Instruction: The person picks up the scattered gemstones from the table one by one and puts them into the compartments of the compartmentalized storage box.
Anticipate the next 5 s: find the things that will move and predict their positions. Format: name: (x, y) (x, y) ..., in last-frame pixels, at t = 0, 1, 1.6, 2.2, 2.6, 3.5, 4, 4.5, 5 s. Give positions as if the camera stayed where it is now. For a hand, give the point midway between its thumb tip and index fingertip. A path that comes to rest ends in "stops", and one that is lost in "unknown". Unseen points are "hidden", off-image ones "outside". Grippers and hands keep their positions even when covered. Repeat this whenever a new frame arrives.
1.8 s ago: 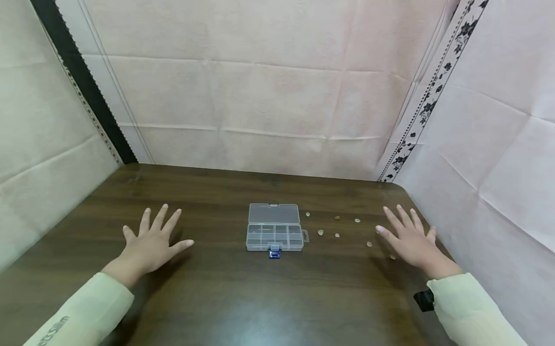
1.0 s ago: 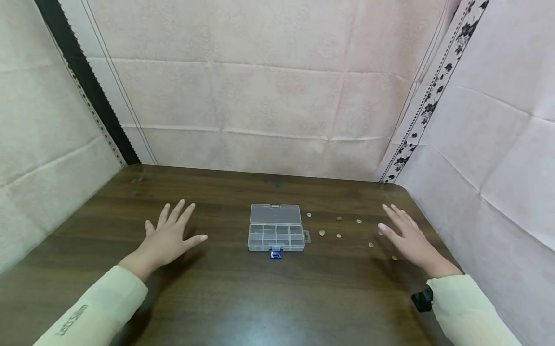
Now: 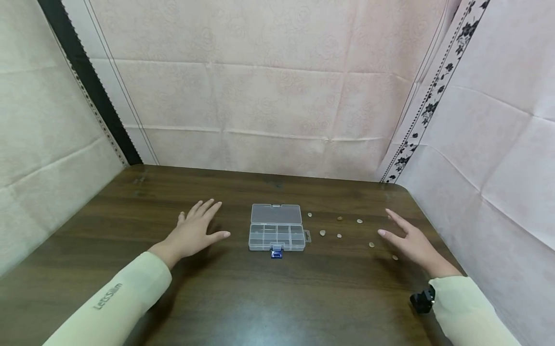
small tan gemstone: (395, 258) (395, 258) (395, 258) hidden hidden (396, 257) (396, 255) (386, 243) (374, 237)
right hand: (381, 219) (380, 231) (381, 238) (385, 249) (388, 253) (388, 258) (389, 257) (382, 246) (372, 238)

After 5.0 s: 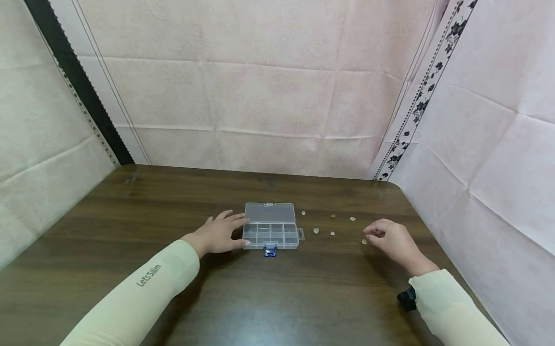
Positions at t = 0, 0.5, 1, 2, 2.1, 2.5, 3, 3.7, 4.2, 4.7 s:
small tan gemstone: (367, 235) (353, 228) (336, 221) (305, 218) (302, 219) (295, 220) (291, 224) hidden hidden (290, 229)
right hand: (364, 235) (351, 230) (334, 222) (304, 220) (302, 221) (293, 223) (289, 225) (283, 223) (286, 213) (300, 210)

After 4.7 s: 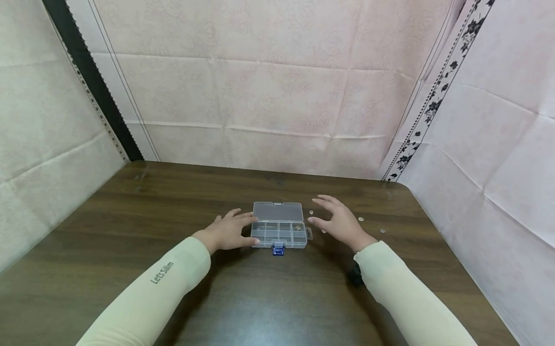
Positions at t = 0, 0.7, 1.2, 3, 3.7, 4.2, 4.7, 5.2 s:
small pale yellow gemstone: (373, 242) (373, 242) (373, 242) (373, 242) (373, 242) (373, 242) (372, 241) (363, 235)
right hand: (308, 210) (333, 206) (350, 209) (366, 234) (367, 242) (367, 242) (367, 243) (360, 237)

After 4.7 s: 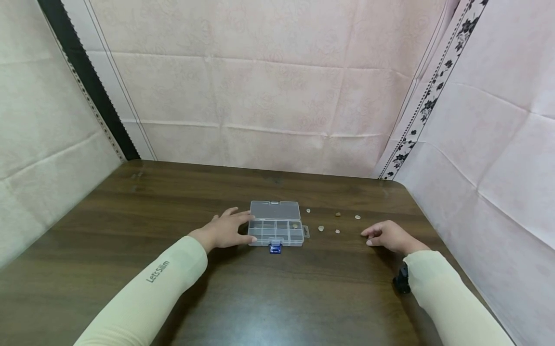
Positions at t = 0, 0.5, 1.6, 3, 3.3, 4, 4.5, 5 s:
small pale yellow gemstone: (369, 238) (359, 233) (338, 223) (300, 216) (295, 215) (284, 218) (280, 221) hidden
right hand: (363, 241) (356, 235) (337, 224) (297, 219) (292, 218) (280, 220) (277, 223) (273, 220)

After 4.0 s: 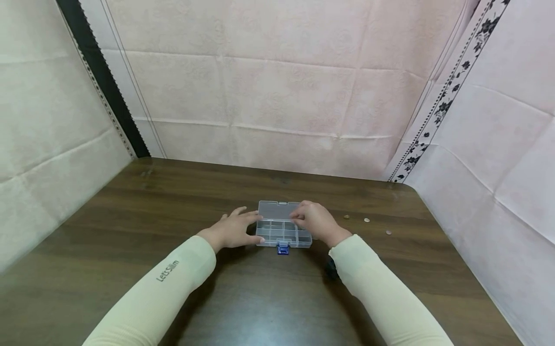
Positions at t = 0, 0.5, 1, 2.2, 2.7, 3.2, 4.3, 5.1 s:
right hand: (289, 221) (285, 224) (281, 221) (302, 214) (317, 213) (328, 216) (360, 217) (374, 216)

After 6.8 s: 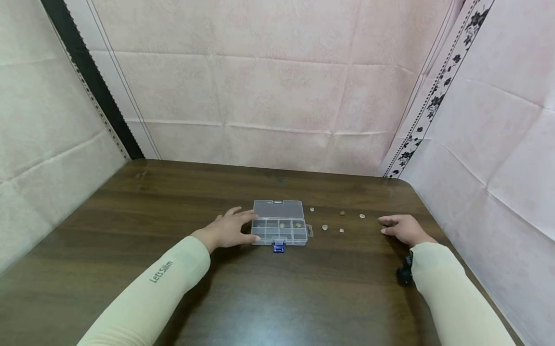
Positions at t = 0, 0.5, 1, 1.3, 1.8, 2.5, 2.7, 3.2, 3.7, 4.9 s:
small grayish gemstone: (383, 227) (383, 225) (381, 223) (378, 221) (370, 215) (349, 210) (343, 210) (327, 212) (311, 214) (278, 217)
right hand: (378, 227) (378, 225) (378, 225) (376, 222) (368, 216) (347, 211) (342, 211) (325, 213) (310, 215) (276, 221)

